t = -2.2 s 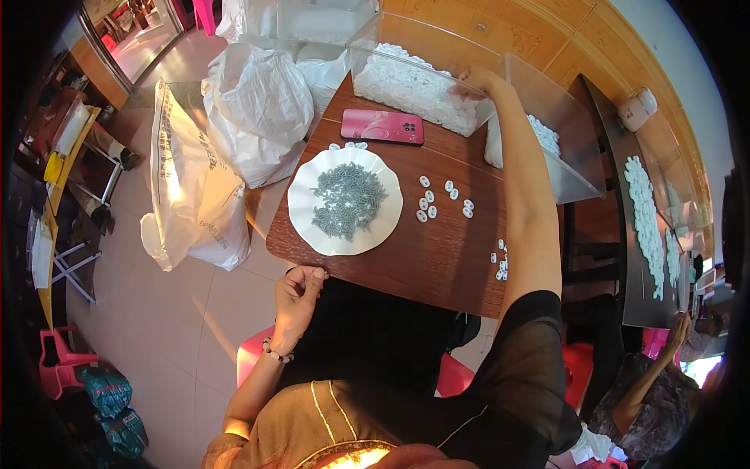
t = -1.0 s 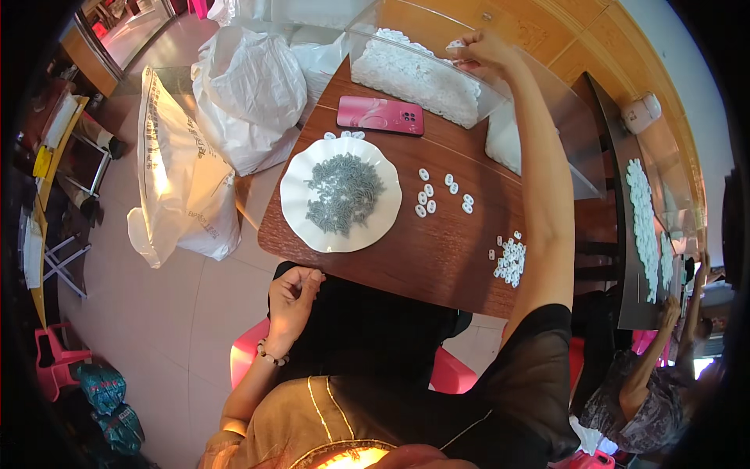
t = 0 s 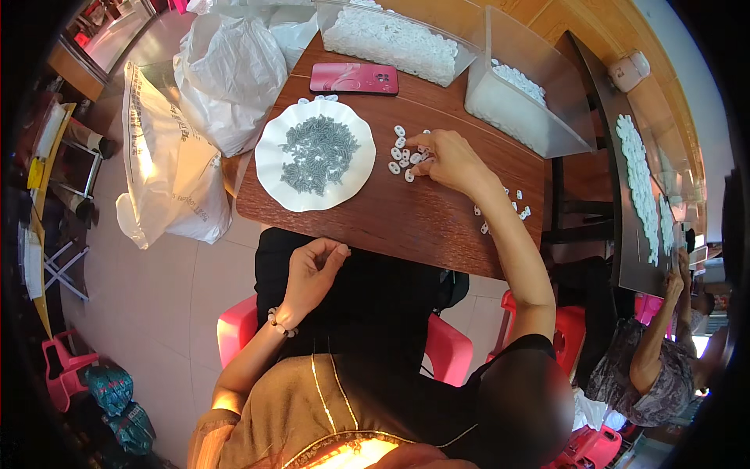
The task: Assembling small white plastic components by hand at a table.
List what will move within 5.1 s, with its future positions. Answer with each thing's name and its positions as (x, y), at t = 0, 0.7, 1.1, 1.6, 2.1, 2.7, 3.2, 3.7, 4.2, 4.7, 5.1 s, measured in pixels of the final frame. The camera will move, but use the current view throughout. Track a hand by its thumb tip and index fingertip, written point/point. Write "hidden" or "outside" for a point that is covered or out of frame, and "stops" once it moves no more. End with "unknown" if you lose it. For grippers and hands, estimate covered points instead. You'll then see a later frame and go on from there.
small white rectangular plastic insert: hidden (435, 163) (434, 163) (435, 165) (430, 188) (421, 222) (405, 240) (402, 243) (399, 242) (400, 240) (402, 237)
left hand: (345, 249)/(346, 257) (353, 248)/(354, 255) (358, 246)/(360, 253) (370, 238)/(369, 246) (375, 236)/(373, 243) (385, 236)/(385, 242) (388, 242)/(388, 245) (392, 244)/(394, 247) (391, 244)/(388, 248) (393, 240)/(394, 247) (382, 232)/(389, 244)
right hand: (419, 163)/(413, 143) (435, 151)/(434, 145) (439, 165)/(438, 157) (440, 168)/(441, 163) (431, 200)/(431, 195) (420, 223)/(416, 218) (411, 239)/(408, 243) (407, 241)/(408, 244) (402, 243)/(404, 247) (403, 241)/(403, 245) (407, 237)/(405, 241)

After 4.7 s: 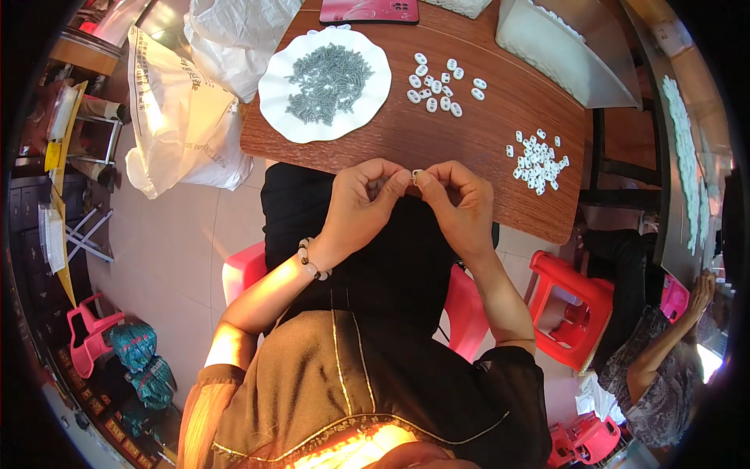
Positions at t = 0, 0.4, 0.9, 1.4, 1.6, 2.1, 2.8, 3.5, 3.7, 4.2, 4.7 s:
small white rectangular plastic insert: (417, 176) (420, 172) (415, 175) (443, 167) (460, 176) (470, 188) (488, 173) (466, 179) stops
small metal spring: (411, 178) (412, 173) (409, 176) (433, 167) (449, 175) (459, 188) (475, 170) (466, 176) (463, 178) (456, 183) (454, 182)
white oval plastic shell: (478, 94) (478, 94) (478, 94) (478, 94) (478, 94) (480, 94) (463, 142) (459, 179) (455, 189) (442, 176) (446, 177)
left hand: (408, 175)/(411, 184) (396, 166)/(406, 181) (408, 174)/(408, 177) (394, 163)/(401, 155) (375, 110)/(380, 99) (477, 99)/(480, 88) (456, 134)/(458, 144) (450, 171)/(453, 171) (448, 187)/(450, 186) (431, 171)/(439, 175) (433, 175)/(442, 177)
right hand: (421, 176)/(422, 183) (426, 173)/(424, 178) (421, 174)/(421, 179) (447, 170)/(444, 176) (465, 177)/(461, 183) (474, 190)/(470, 197) (491, 174)/(484, 181) (475, 181)/(463, 188) (470, 183)/(459, 190) (471, 185)/(471, 195) (467, 184)/(468, 190)

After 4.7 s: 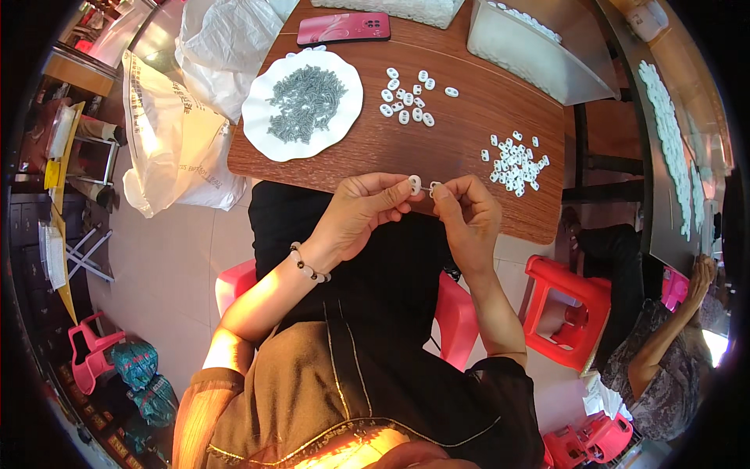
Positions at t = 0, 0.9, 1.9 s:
small white rectangular plastic insert: (435, 188) (433, 190) (435, 215)
white oval plastic shell: (415, 184) (416, 187) (426, 212)
left hand: (405, 183)/(415, 185) (407, 187)/(415, 188) (418, 208)/(423, 213)
right hand: (439, 190)/(441, 196) (437, 191)/(439, 199) (430, 228)/(415, 195)

